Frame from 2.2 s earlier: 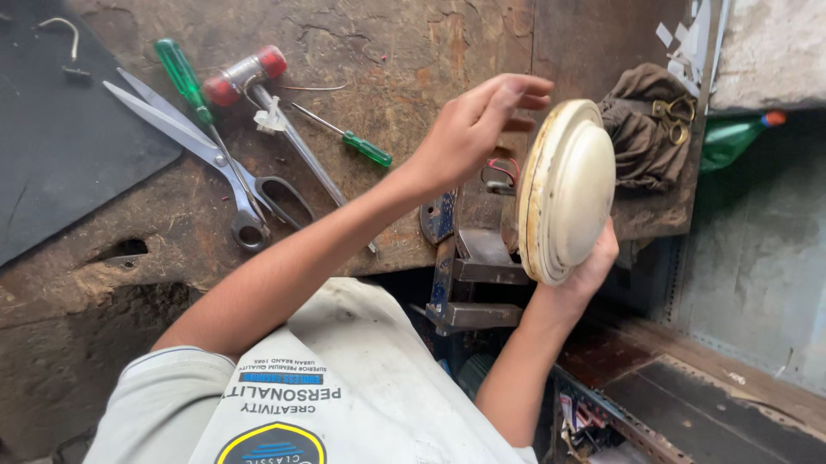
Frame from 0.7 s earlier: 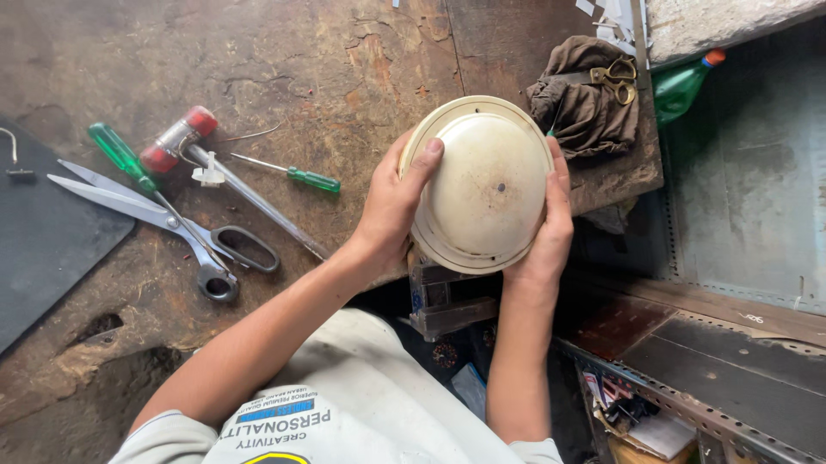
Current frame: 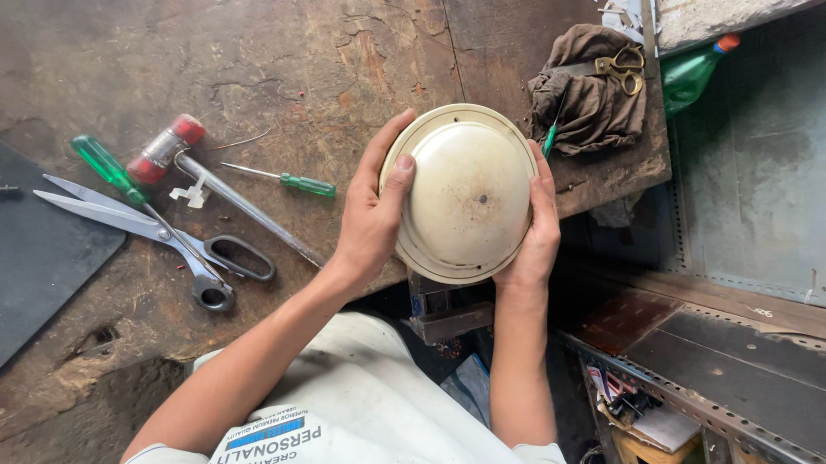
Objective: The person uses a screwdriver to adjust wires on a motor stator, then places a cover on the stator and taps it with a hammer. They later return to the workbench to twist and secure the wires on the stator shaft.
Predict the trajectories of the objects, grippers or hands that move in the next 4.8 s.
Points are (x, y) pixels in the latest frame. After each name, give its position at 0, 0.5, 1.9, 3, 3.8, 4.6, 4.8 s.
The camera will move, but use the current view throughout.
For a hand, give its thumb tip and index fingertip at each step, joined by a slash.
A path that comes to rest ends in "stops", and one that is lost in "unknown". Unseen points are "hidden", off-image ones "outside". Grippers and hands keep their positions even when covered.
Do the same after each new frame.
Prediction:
cream round ceiling fan motor with shaft and red wires: (460, 193) (381, 299) outside outside outside outside outside
left hand: (412, 160)/(409, 114) (290, 310)/(283, 217) outside outside outside outside outside
right hand: (541, 179)/(528, 143) (485, 268)/(478, 213) outside outside outside outside outside

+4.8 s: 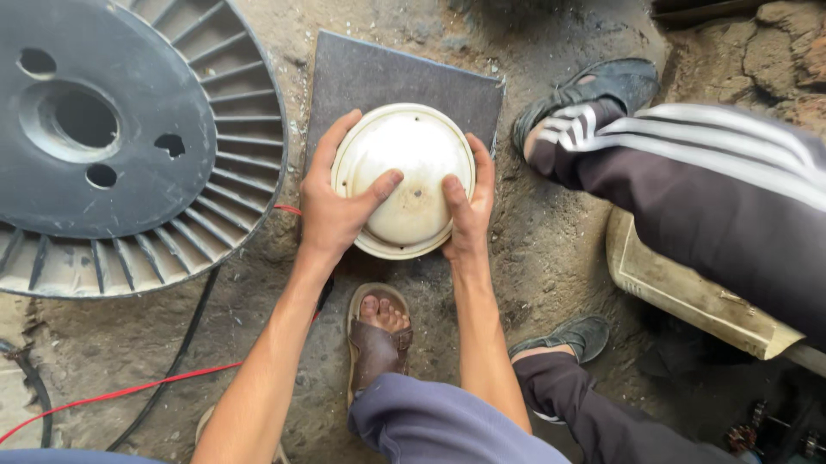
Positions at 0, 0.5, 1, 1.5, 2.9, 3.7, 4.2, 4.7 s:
cream round ceiling fan motor with shaft and red wires: (403, 182) (409, 187) (424, 182) (405, 178) (478, 293) (450, 268) (430, 217) (419, 199)
left hand: (398, 178)/(355, 118) (404, 180)/(369, 121) (412, 197)/(366, 126) (397, 170)/(358, 113) (341, 235)/(394, 124) (316, 186)/(383, 143) (403, 199)/(391, 159) (392, 180)/(375, 138)
right hand: (448, 182)/(469, 142) (455, 188)/(474, 153) (476, 205)/(498, 155) (450, 179)/(471, 145) (620, 248)/(582, 288) (571, 195)/(506, 167) (501, 212)/(479, 181) (473, 192)/(479, 155)

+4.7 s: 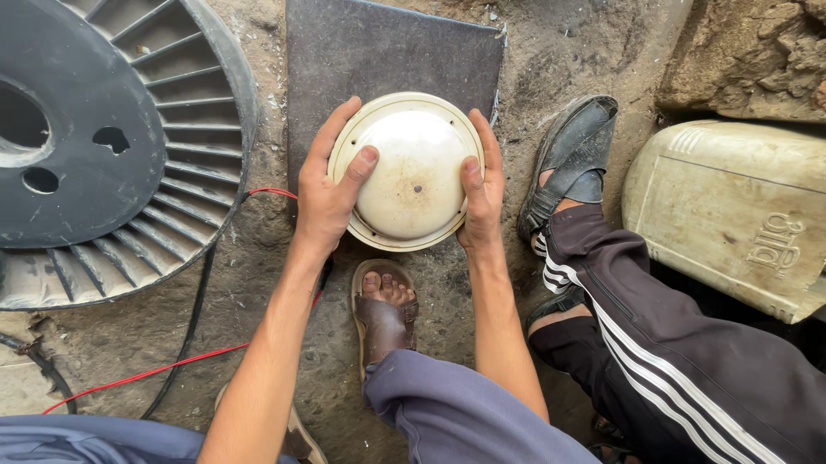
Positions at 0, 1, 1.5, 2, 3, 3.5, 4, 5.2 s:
cream round ceiling fan motor with shaft and red wires: (407, 171) (411, 152) (412, 163) (417, 168) (412, 157) (418, 160) (403, 153) (417, 237)
left hand: (373, 153)/(353, 106) (392, 132)/(354, 76) (399, 143)/(360, 86) (401, 156)/(357, 91) (398, 156)/(357, 91) (402, 160)/(363, 89) (389, 142)/(348, 77) (320, 259)/(324, 172)
right hand: (464, 160)/(472, 118) (471, 148)/(485, 114) (460, 154)/(476, 111) (468, 169)/(490, 114) (465, 165)/(482, 114) (471, 171)/(495, 117) (453, 154)/(478, 104) (479, 342)/(529, 242)

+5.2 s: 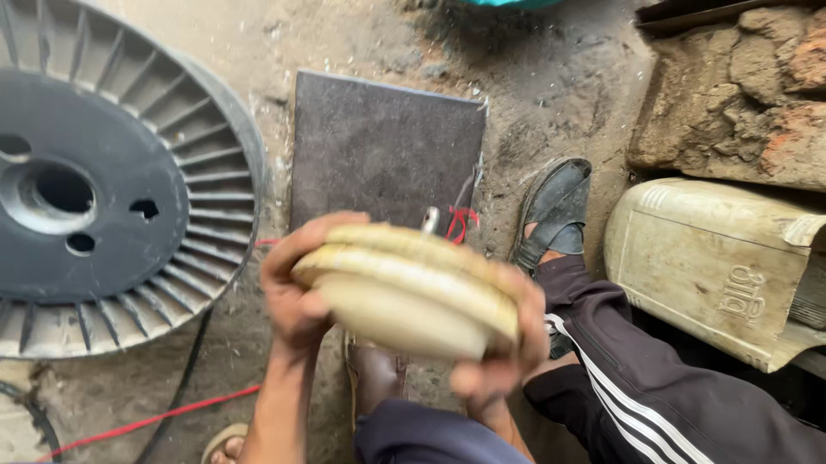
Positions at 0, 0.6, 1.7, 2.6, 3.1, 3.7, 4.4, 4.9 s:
cream round ceiling fan motor with shaft and red wires: (407, 290) (408, 242) (397, 209) (385, 234) (317, 380) outside (220, 422) (306, 384)
left hand: (319, 309)/(326, 233) (337, 225)/(342, 185) (347, 190)/(348, 164) (335, 198)/(336, 169) unknown
right hand: (461, 388)/(506, 295) (475, 268)/(493, 217) (452, 220)/(463, 183) (440, 224)/(448, 190) (583, 407)/(618, 297) outside/(491, 400) outside (349, 461)/outside

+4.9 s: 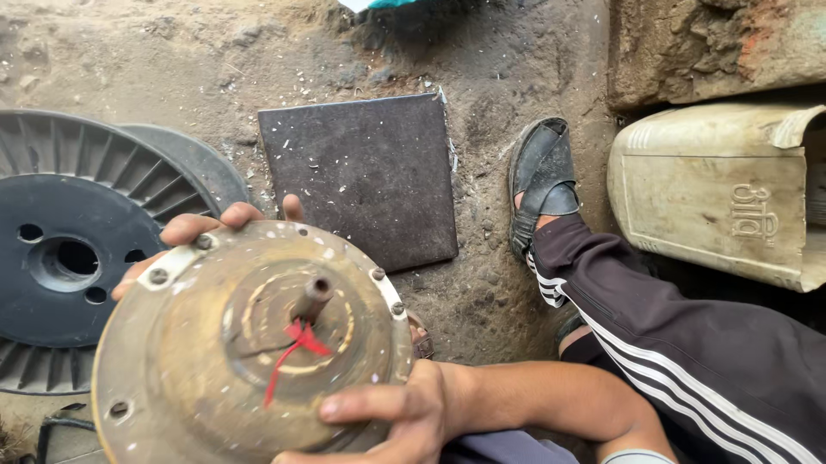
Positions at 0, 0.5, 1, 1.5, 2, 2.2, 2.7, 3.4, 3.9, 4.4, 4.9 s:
cream round ceiling fan motor with shaft and red wires: (253, 354) outside hidden hidden hidden hidden hidden hidden hidden hidden hidden
left hand: (62, 443)/(87, 374) outside/(156, 450) unknown
right hand: (334, 426)/(303, 450) outside unknown

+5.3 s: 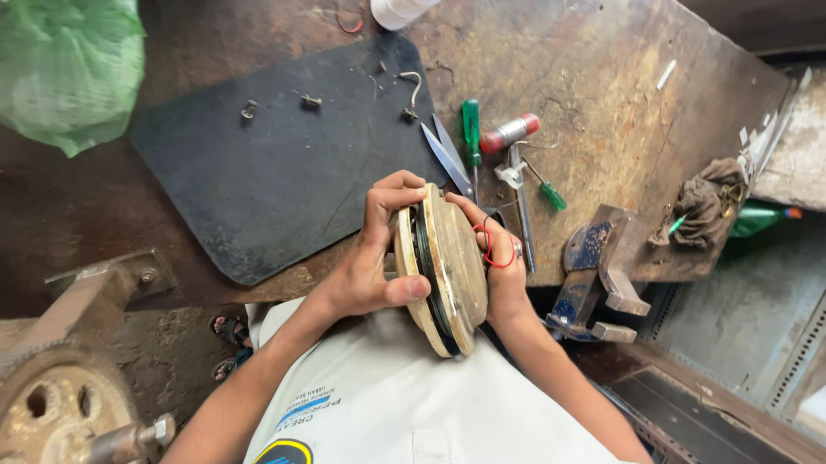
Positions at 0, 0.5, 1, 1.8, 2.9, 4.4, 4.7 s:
cream round ceiling fan motor with shaft and red wires: (439, 269) (431, 244) (430, 225) (386, 201) (405, 201) (399, 197) (399, 197)
left hand: (425, 287)/(417, 191) (397, 252)/(395, 166) (306, 204)/(330, 164) (399, 279)/(400, 219) (414, 230)/(408, 222) (251, 358)/(259, 361) (234, 370)/(224, 350)
right hand: (491, 222)/(452, 195) (486, 210)/(455, 176) (483, 178)/(449, 147) (403, 204)/(395, 153) (477, 196)/(487, 170) (342, 16)/(342, 8) (331, 34)/(335, 24)

